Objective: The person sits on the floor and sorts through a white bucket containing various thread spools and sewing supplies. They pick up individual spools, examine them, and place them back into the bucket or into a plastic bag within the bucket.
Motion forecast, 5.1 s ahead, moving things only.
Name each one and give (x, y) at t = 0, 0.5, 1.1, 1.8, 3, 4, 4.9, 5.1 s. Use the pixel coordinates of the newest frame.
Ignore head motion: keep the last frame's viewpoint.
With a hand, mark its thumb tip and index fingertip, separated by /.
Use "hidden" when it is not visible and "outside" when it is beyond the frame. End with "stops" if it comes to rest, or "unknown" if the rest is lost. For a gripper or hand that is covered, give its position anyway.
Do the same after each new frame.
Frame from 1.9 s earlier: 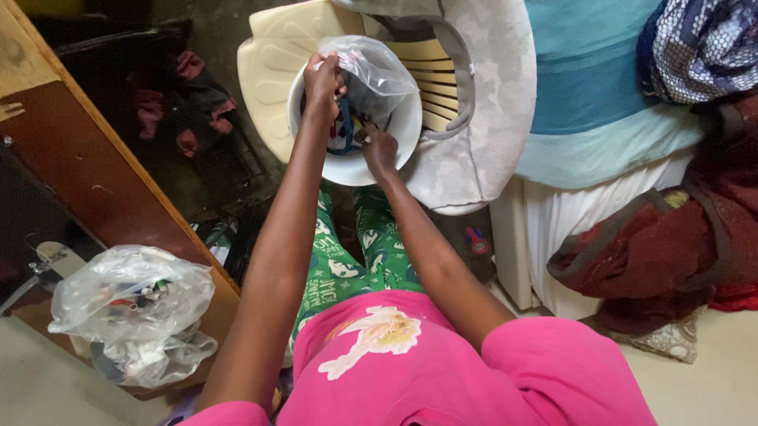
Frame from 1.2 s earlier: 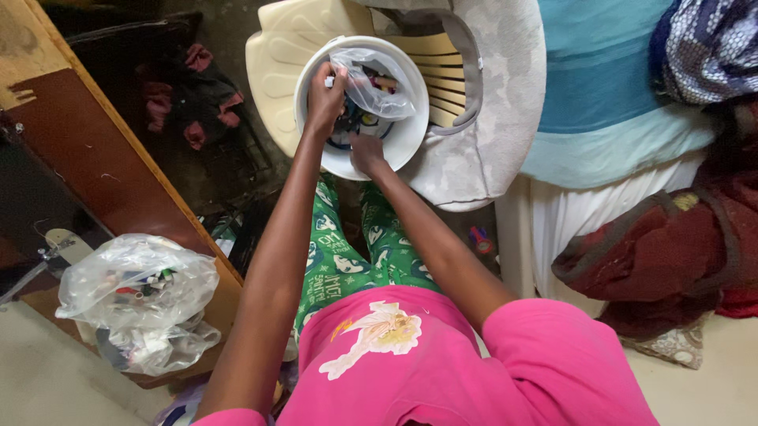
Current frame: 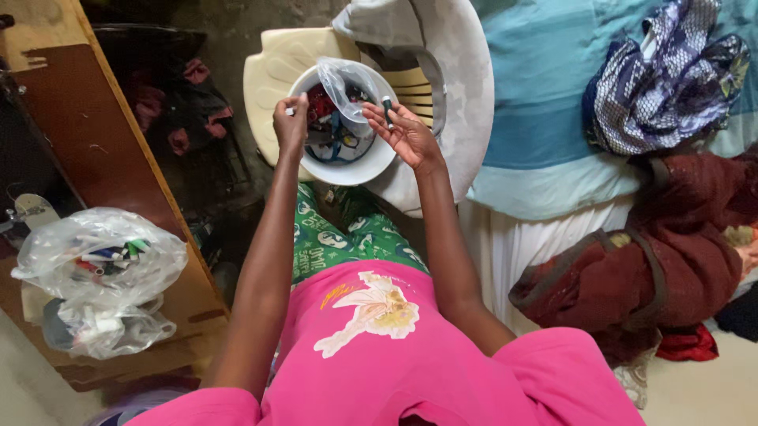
small clear plastic bag: (348, 88) (337, 71) stops
black thread spool: (290, 111) (314, 115) (304, 99) (342, 123) hidden hidden hidden hidden
dark green thread spool: (388, 111) (353, 79) (362, 93) hidden hidden hidden hidden hidden
white thread spool: hidden hidden hidden hidden hidden (325, 120) (262, 108) (233, 100)
left hand: (303, 96)/(300, 102) (300, 77)/(323, 74) (312, 86)/(302, 90) (322, 101)/(327, 99) (295, 96)/(301, 98) (246, 89)/(253, 92) (255, 109)/(257, 106) (223, 109)/(229, 106)
right hand: (389, 109)/(377, 98) (355, 86)/(356, 69) (360, 102)/(368, 96) (336, 127)/(335, 107) (356, 101)/(361, 95) (323, 129)/(330, 134) (329, 133)/(333, 125) (338, 150)/(345, 148)

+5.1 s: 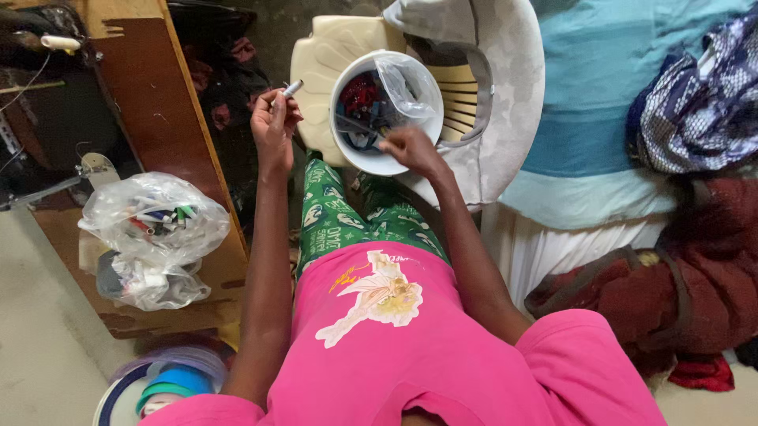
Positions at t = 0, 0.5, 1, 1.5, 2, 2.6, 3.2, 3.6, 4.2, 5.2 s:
white thread spool: (290, 90) (352, 103) (352, 125) (366, 95) (358, 88) (349, 89) (361, 128) (366, 131) (347, 100) (307, 101)
left hand: (279, 98)/(285, 96) (343, 114)/(340, 109) (335, 114)/(340, 120) (346, 102)/(350, 103) (338, 92)/(340, 97) (332, 91)/(330, 89) (344, 125)/(342, 123) (347, 128)/(346, 124) (331, 103)/(332, 102) (291, 98)/(291, 100)
right hand: (380, 149)/(386, 148) (344, 107)/(336, 102) (355, 148)/(348, 128) (379, 75)/(377, 78) (363, 84)/(368, 85) (356, 123)/(352, 122) (374, 93)/(369, 89) (381, 96)/(373, 93) (361, 122)/(356, 124) (421, 87)/(420, 103)

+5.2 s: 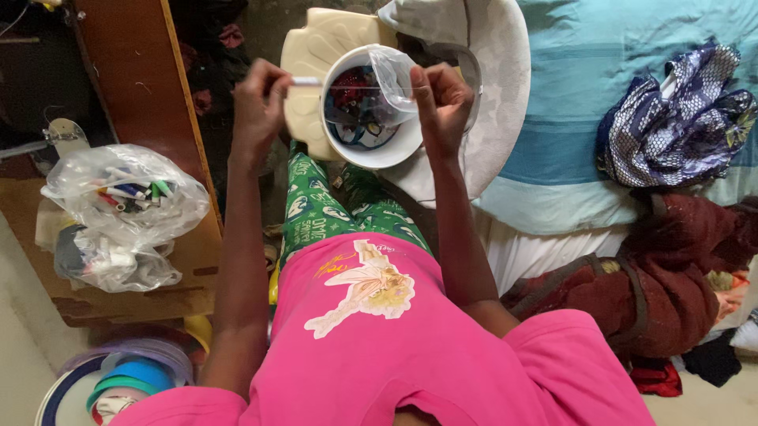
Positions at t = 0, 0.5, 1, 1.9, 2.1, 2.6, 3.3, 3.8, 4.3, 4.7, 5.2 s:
white thread spool: (304, 82) (332, 124) (331, 81) (337, 83) (349, 102) (198, 19) (362, 125) (369, 152) (353, 122) (350, 125) (335, 92)
left hand: (288, 77)/(288, 79) (314, 112)/(321, 120) (313, 74)/(311, 75) (317, 81)/(312, 82) (330, 99)/(324, 100) (181, 38)/(185, 22) (337, 138)/(345, 120) (345, 149)/(359, 144) (336, 119)/(326, 115) (328, 128)/(334, 124) (312, 103)/(319, 93)
right hand: (420, 75)/(417, 93) (361, 120)/(368, 109) (344, 105)/(348, 102) (353, 115)/(348, 110) (365, 86)/(361, 79) (375, 145)/(372, 143) (336, 173)/(367, 93) (385, 138)/(377, 132) (373, 129)/(364, 126) (363, 116)/(360, 113) (348, 105)/(342, 100)

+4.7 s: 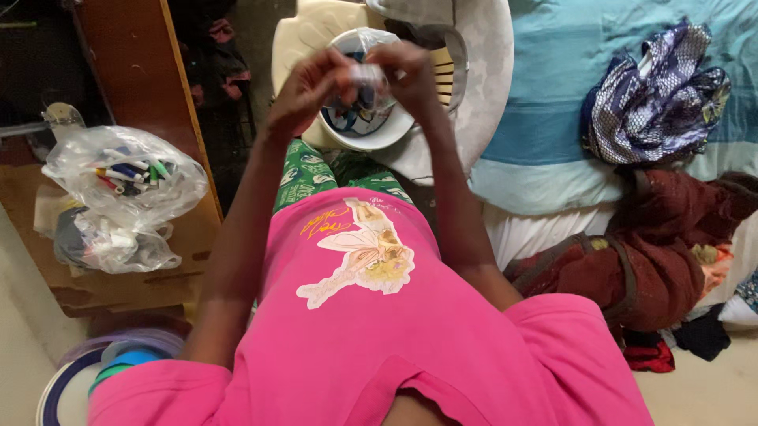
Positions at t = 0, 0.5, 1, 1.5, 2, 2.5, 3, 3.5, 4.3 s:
white thread spool: (365, 73) (351, 40) (370, 82) (353, 40) (348, 53) (338, 21) (339, 62) (315, 13) (306, 35)
left hand: (345, 76)/(349, 74) (330, 50)/(335, 43) (353, 80)/(352, 77) (337, 47)/(335, 47) (334, 55)/(332, 55) (322, 16)/(321, 15) (328, 52)/(336, 56) (306, 19)/(310, 3) (301, 40)/(309, 33)
right hand: (376, 67)/(373, 63) (360, 60)/(355, 54) (379, 54)/(373, 53) (370, 69)/(362, 60) (357, 77)/(354, 74) (341, 35)/(337, 40) (339, 41)/(346, 40) (344, 95)/(350, 89) (344, 87)/(349, 96)

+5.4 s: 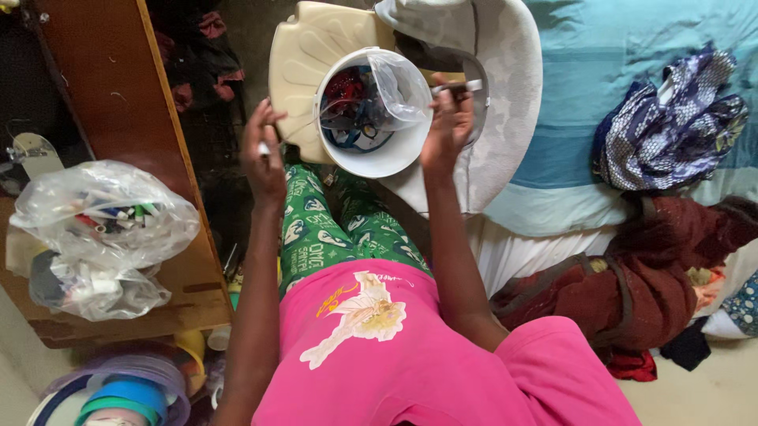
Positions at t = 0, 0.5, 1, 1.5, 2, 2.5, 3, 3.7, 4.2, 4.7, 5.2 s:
white thread spool: (264, 149) (217, 162) (302, 121) (284, 110) (270, 123) (270, 122) (274, 83) (261, 67) (272, 73) (248, 65) (268, 81)
dark brown thread spool: (459, 88) (542, 72) (304, 130) (282, 123) (270, 112) (279, 135) (280, 106) (269, 86) (279, 92) (259, 85) (272, 97)
tangle of red thread: (282, 140) (254, 142) hidden hidden hidden hidden (304, 90) (292, 63) (300, 70) (292, 59) (290, 75)
left hand: (267, 126)/(265, 101) (225, 147)/(226, 125) (315, 122)/(331, 130) (292, 113)/(310, 98) (279, 108)/(290, 134) (299, 129)/(290, 128) (297, 86)/(295, 85) (286, 70)/(280, 70) (294, 77)/(291, 75) (283, 69)/(275, 65) (293, 79)/(298, 80)
right hand: (442, 96)/(450, 82) (517, 96)/(523, 75) (333, 163)/(341, 134) (310, 143)/(311, 111) (316, 140)/(313, 140) (325, 124)/(325, 122) (357, 116)/(357, 114) (366, 131)/(367, 123) (362, 112)/(365, 104) (354, 105)/(356, 105) (356, 120)/(361, 124)

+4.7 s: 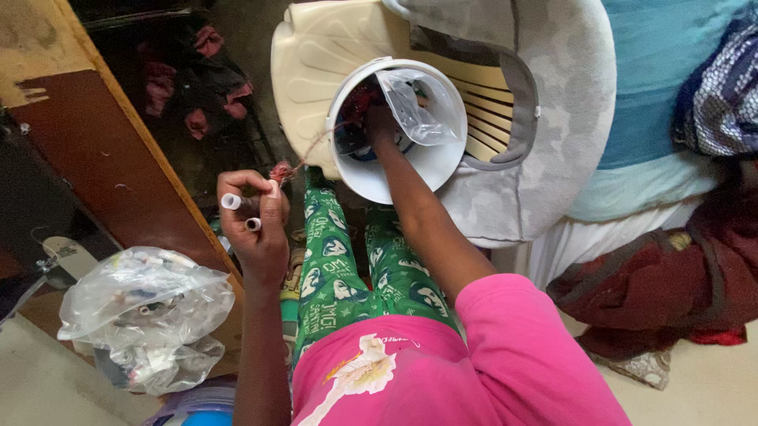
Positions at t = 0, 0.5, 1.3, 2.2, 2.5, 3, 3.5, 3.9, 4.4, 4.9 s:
small clear plastic bag: (418, 108) (418, 108) (418, 108) (408, 114) (415, 121) (412, 143) stops
white thread spool: (232, 202) (262, 188) (333, 217) (367, 123) (372, 120) (347, 140) (197, 187) (147, 208) (127, 227) (145, 205)
dark brown thread spool: (251, 221) (271, 204) (337, 233) (442, 123) hidden hidden hidden hidden hidden hidden
tan thread spool: hidden (376, 128) (347, 222) (432, 118) hidden hidden hidden hidden hidden hidden
tangle of red thread: (282, 173) (286, 173) (345, 207) hidden hidden (350, 130) (221, 161) (169, 174) (173, 192) (188, 174)
left hand: (274, 188)/(264, 189) (290, 179)/(296, 173) (372, 223)/(354, 212) (398, 123)/(390, 126) (396, 122)/(386, 140) (364, 140)/(361, 156) (208, 167)/(223, 164) (153, 176)/(171, 208) (130, 192)/(154, 221) (158, 181)/(169, 207)
right hand: (371, 110)/(373, 108) (374, 135)/(381, 137) (354, 246)/(350, 237) (436, 126)/(442, 112) (444, 138)/(449, 117) (401, 137)/(401, 130) (532, 110)/(528, 113) (450, 127)/(467, 107) (349, 149)/(349, 125) (478, 71)/(475, 87)

